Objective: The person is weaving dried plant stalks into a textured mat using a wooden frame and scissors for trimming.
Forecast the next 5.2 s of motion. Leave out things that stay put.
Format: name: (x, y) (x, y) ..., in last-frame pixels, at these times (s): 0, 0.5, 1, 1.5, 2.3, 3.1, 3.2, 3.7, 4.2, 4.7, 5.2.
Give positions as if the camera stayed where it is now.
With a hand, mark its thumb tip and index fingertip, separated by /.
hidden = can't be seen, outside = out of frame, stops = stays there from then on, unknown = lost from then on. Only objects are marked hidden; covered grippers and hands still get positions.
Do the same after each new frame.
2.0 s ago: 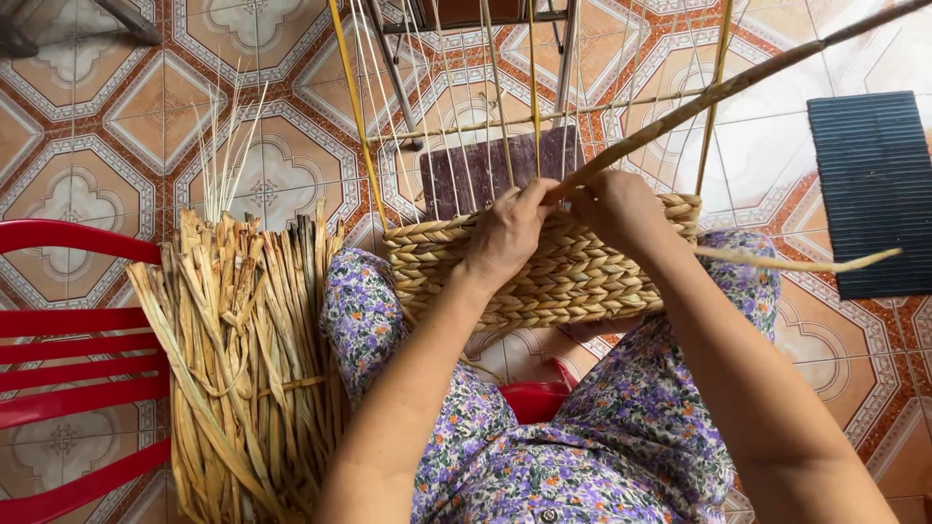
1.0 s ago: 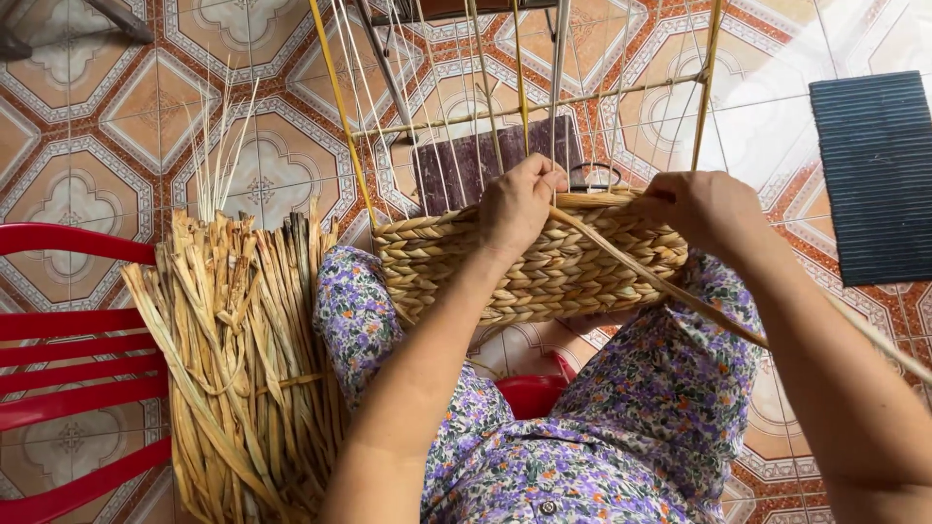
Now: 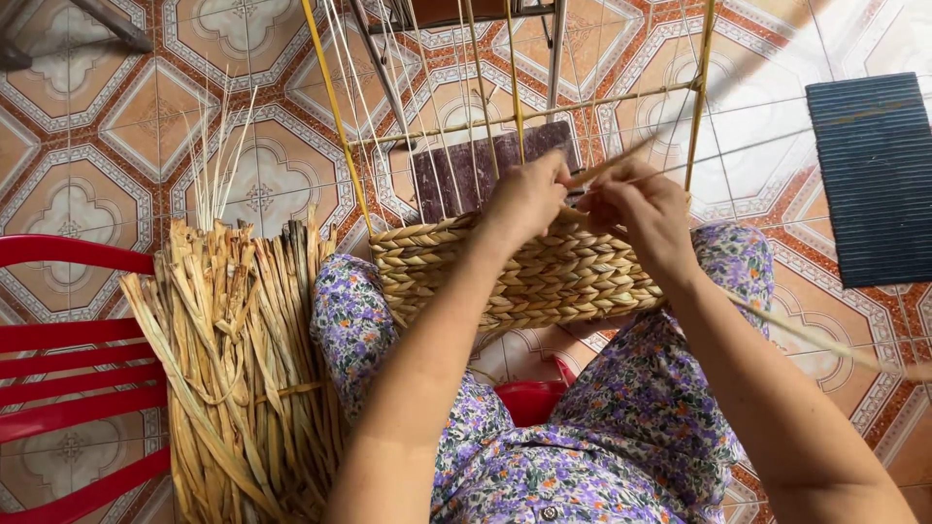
long tan dried stalk: (663, 134) (664, 246) (608, 195) (685, 130) (621, 222) (714, 100) (750, 131) (672, 230) (688, 151) (689, 166) (701, 249)
pale dried stalk: (779, 323) (823, 302) (607, 212) (724, 261) (790, 189) (805, 317) (792, 279) (830, 262) (640, 212) (633, 217) (828, 240)
left hand: (561, 185)/(562, 189) (558, 173)/(559, 166) (590, 200)/(584, 201) (578, 189)/(577, 191) (592, 208)/(587, 169) (594, 185)/(595, 185) (598, 188)/(601, 189) (591, 169)/(586, 157) (628, 189)/(617, 190) (606, 184)/(609, 184) (628, 170)/(627, 184)
right hand: (610, 179)/(600, 180) (634, 204)/(666, 201) (618, 202)/(621, 186) (610, 193)/(609, 183) (640, 233)/(643, 225) (676, 166)/(660, 171) (671, 167)/(655, 166) (666, 200)/(698, 201) (660, 192)/(656, 188) (648, 184)/(644, 173) (678, 221)/(687, 216)

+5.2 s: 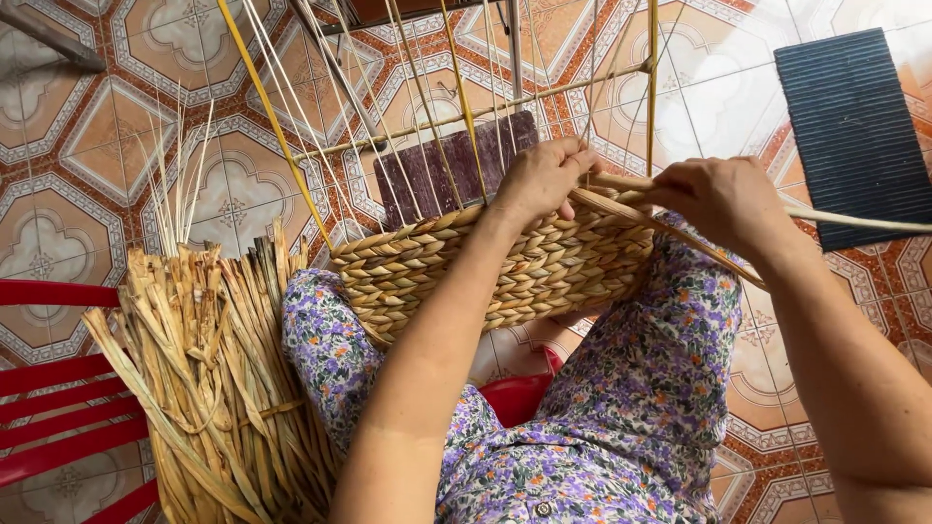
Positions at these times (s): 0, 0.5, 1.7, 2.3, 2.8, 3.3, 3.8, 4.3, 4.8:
long tan dried stalk: (673, 233) (630, 213) (692, 238) (664, 184) (636, 113) (721, 239) (727, 165) (615, 72) (695, 110)
pale dried stalk: (801, 214) (767, 174) (657, 182) (844, 171) (631, 191) (781, 199) (689, 181) (765, 173) (683, 189)
left hand: (593, 158)/(594, 171) (600, 176)/(592, 140) (608, 158)/(614, 162) (644, 186)/(627, 181) (608, 163)/(604, 161) (623, 151)/(627, 150) (644, 180)/(636, 167) (623, 156)/(621, 161) (621, 124)/(617, 125)
right hand: (649, 205)/(659, 198) (648, 230)/(660, 215) (674, 183)/(687, 188) (672, 184)/(675, 176) (638, 160)/(640, 157) (685, 180)/(696, 181) (704, 166)/(711, 168) (682, 119)/(670, 103) (710, 134)/(702, 129)

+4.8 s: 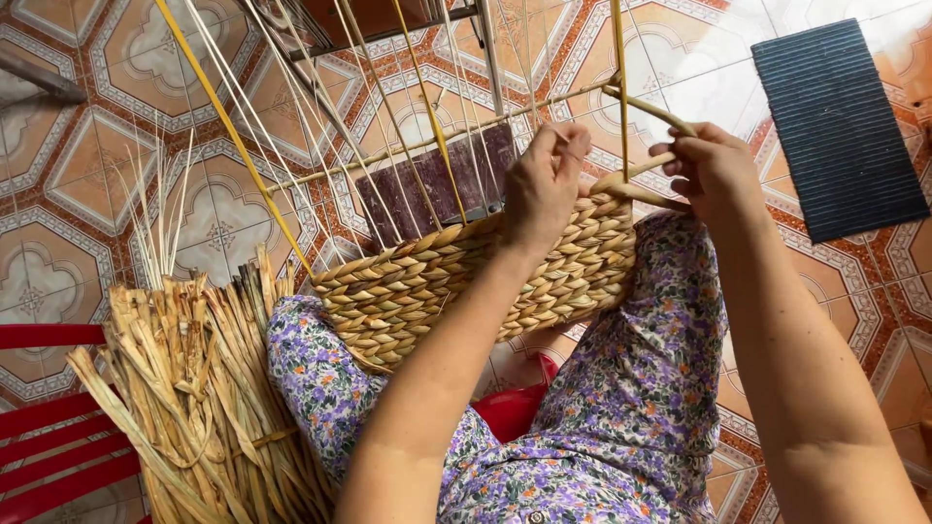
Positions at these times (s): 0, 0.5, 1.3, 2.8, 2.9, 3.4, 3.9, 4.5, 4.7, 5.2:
long tan dried stalk: (663, 116) (740, 209) (558, 158) (566, 299) (570, 301) (586, 286) (584, 198) (594, 119) (564, 153) (557, 201)
pale dried stalk: (652, 199) (767, 142) (618, 180) (570, 163) (541, 144) (486, 189) (526, 190) (578, 192) (586, 193) hidden
left hand: (585, 139)/(583, 139) (648, 194)/(636, 167) (616, 174)/(604, 164) (585, 206)/(582, 182) (582, 186)/(579, 167) (589, 187)/(591, 160) (571, 233)/(574, 209) (570, 175)/(569, 149) (596, 189)/(594, 182) (565, 233)/(539, 182)
right hand: (679, 139)/(671, 135) (740, 136)/(712, 148) (627, 179)/(618, 173) (606, 175)/(599, 156) (604, 168)/(601, 154) (603, 172)/(591, 174) (614, 149)/(608, 142) (593, 168)/(593, 162) (585, 172)/(581, 167) (572, 166)/(583, 159)

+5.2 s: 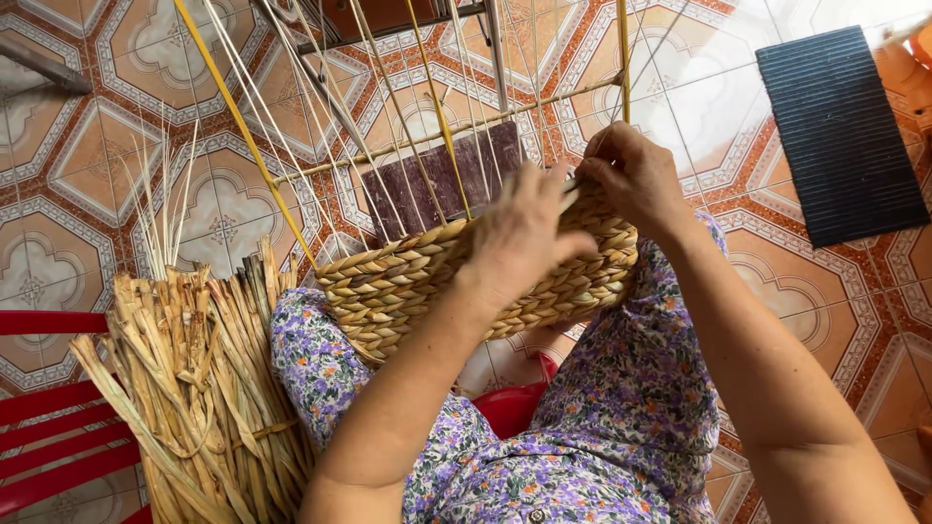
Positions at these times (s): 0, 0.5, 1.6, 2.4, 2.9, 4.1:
long tan dried stalk: (568, 195) hidden hidden (544, 237) (534, 229) (516, 222)
pale dried stalk: hidden hidden hidden (548, 144) (501, 204) hidden
left hand: (575, 227)/(551, 176) (589, 172)/(557, 163) (535, 230)/(552, 191) (564, 185)/(567, 179) (513, 209)/(503, 196) (516, 193)/(514, 172)
right hand: (584, 161)/(595, 154) (573, 176)/(575, 163) (586, 156)/(587, 148) (564, 168)/(563, 164) (552, 169)/(560, 165) (532, 185)/(533, 180)

